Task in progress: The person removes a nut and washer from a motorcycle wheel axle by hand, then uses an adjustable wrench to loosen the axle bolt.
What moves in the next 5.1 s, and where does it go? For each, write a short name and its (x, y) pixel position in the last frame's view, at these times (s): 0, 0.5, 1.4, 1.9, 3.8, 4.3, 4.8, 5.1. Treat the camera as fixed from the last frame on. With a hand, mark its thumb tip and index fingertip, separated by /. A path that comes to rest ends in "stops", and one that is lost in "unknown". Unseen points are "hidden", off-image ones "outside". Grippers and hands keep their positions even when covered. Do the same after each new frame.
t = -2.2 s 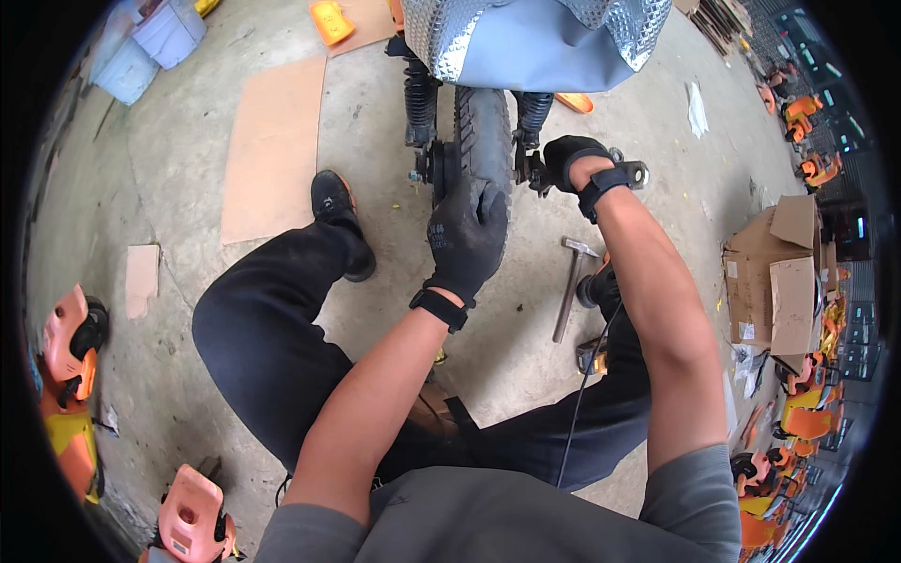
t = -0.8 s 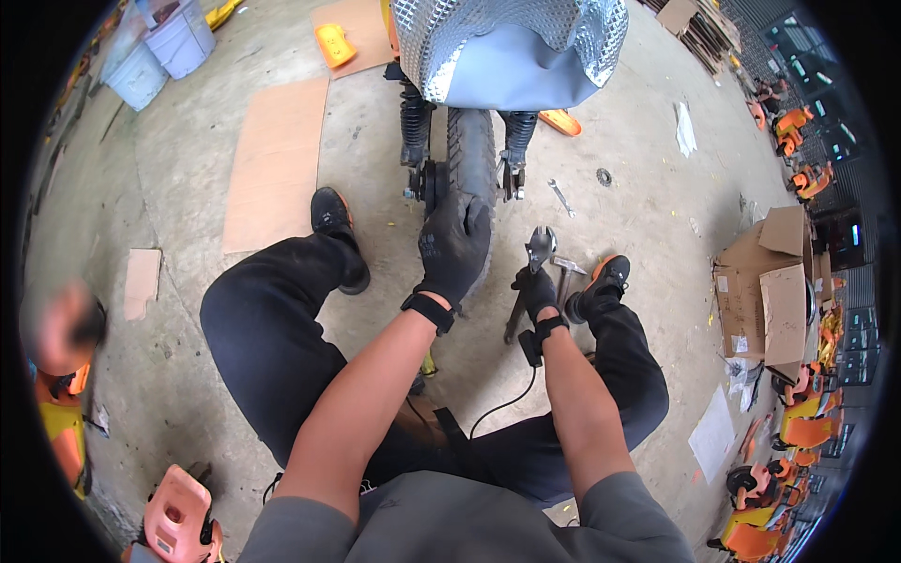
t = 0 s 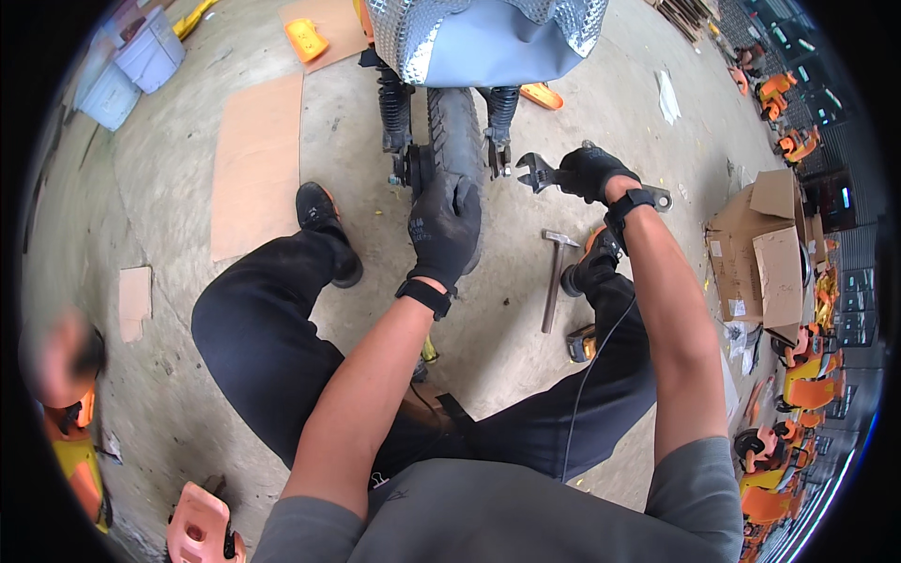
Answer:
large adjustable wrench: (591, 184) (575, 155) (495, 219) (490, 222) (513, 267) stops
left hand: (472, 189)/(456, 184) (469, 188)/(456, 184) (463, 195)/(453, 193) (443, 188)/(441, 198) (460, 189)/(458, 201) stops
right hand: (562, 181)/(573, 187) (550, 162)/(554, 153) (479, 227)/(490, 221) (470, 231)/(475, 233) (499, 173)/(491, 166) (498, 168)/(489, 171) (494, 172)/(487, 177) (499, 165)/(491, 175)

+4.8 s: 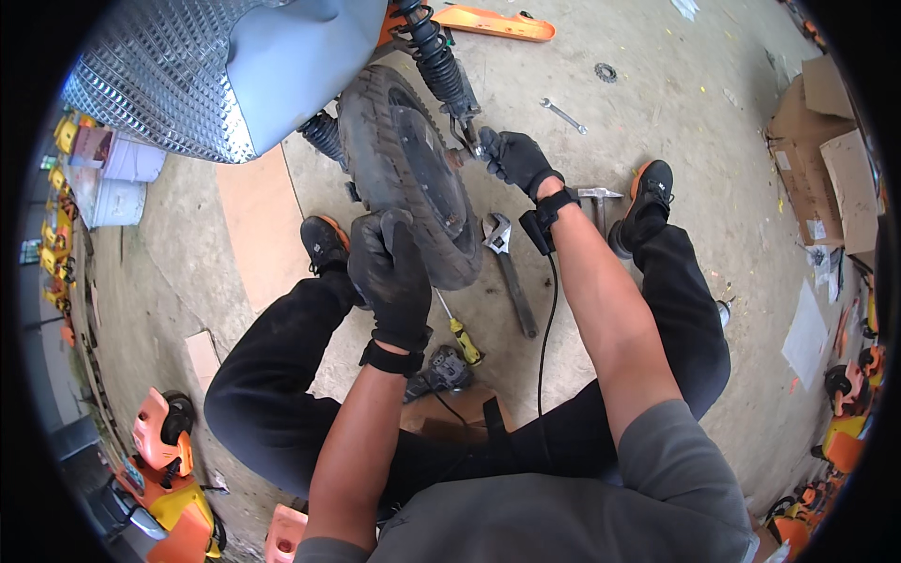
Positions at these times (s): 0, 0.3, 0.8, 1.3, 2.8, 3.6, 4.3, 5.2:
large adjustable wrench: (511, 274) (511, 274) (511, 274) (511, 274) (511, 274) (511, 274) (511, 274) (488, 284)
right hand: (484, 145)/(481, 152) (485, 137)/(482, 149) (485, 137)/(487, 156) (485, 137)/(487, 156) (489, 144)/(480, 141) (489, 144)/(480, 143) (498, 195)/(509, 216) (487, 301)/(496, 305)

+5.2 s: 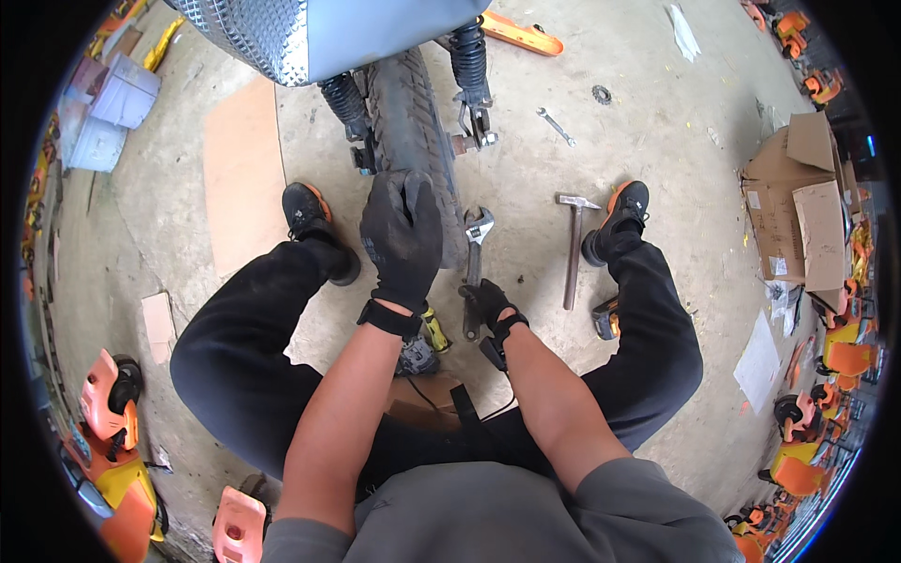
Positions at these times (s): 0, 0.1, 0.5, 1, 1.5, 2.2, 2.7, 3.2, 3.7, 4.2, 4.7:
large adjustable wrench: (474, 270) (476, 274) (514, 235) (504, 214) (510, 203) (497, 212) (442, 247) (416, 261) (473, 240) (500, 231) (508, 207)
left hand: (429, 184)/(422, 186) (432, 184)/(421, 184) (441, 181)/(419, 176) (434, 183)/(416, 178) (432, 184)/(422, 179) (435, 179)/(421, 176) (448, 174)/(431, 173) (446, 177)/(430, 176) stops
right hand: (463, 291)/(470, 296) (460, 289)/(459, 297) (502, 255)/(503, 264) (501, 238)/(507, 253) (505, 223)/(513, 233) (497, 236)/(509, 239) (545, 163)/(544, 170) (522, 246)/(513, 236) (519, 244)/(513, 250) (508, 242)/(509, 260) (511, 227)/(517, 242)

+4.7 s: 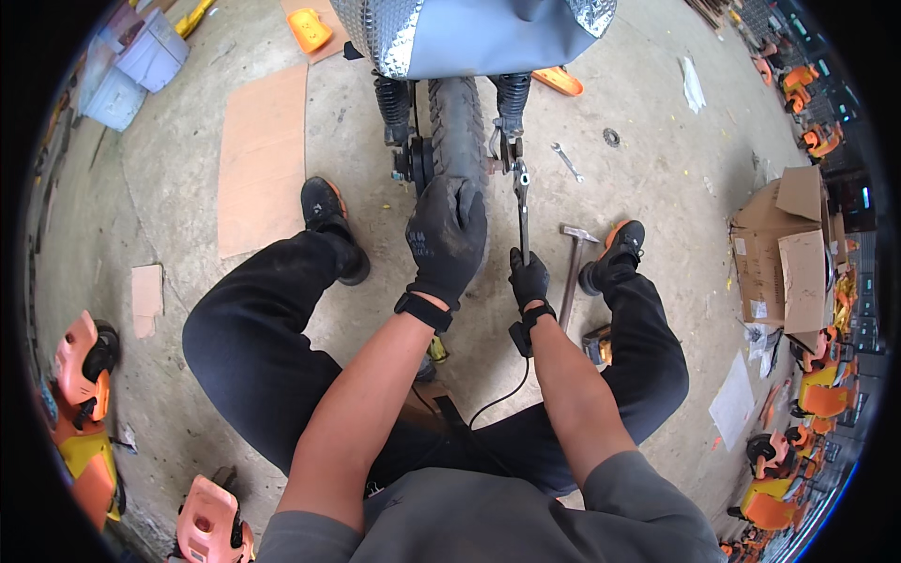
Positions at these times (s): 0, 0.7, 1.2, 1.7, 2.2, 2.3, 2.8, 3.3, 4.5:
large adjustable wrench: (524, 225) (525, 225) (546, 183) (577, 165) (541, 240) (528, 242) (521, 230) (516, 224) (510, 226)
right hand: (510, 249)/(514, 264) (514, 268)/(520, 268) (554, 190)/(548, 185) (616, 167)/(600, 178) (520, 266)/(517, 279) (516, 269)/(513, 284) (510, 259)/(511, 277) (509, 247)/(516, 256) (500, 253)/(508, 262)

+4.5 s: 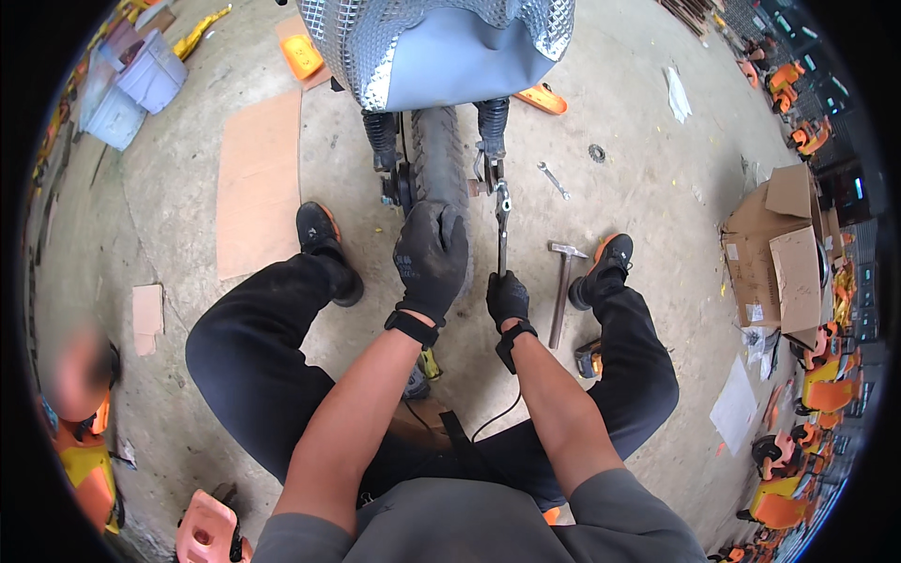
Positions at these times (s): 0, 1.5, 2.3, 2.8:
large adjustable wrench: (503, 245) (522, 234) (532, 212) (531, 147)
silver axle nut: (498, 187) (486, 186) (480, 196) (497, 183)
right hand: (493, 272)/(501, 281) (521, 274)/(528, 282) (558, 232)/(557, 211) (551, 95)/(551, 105)

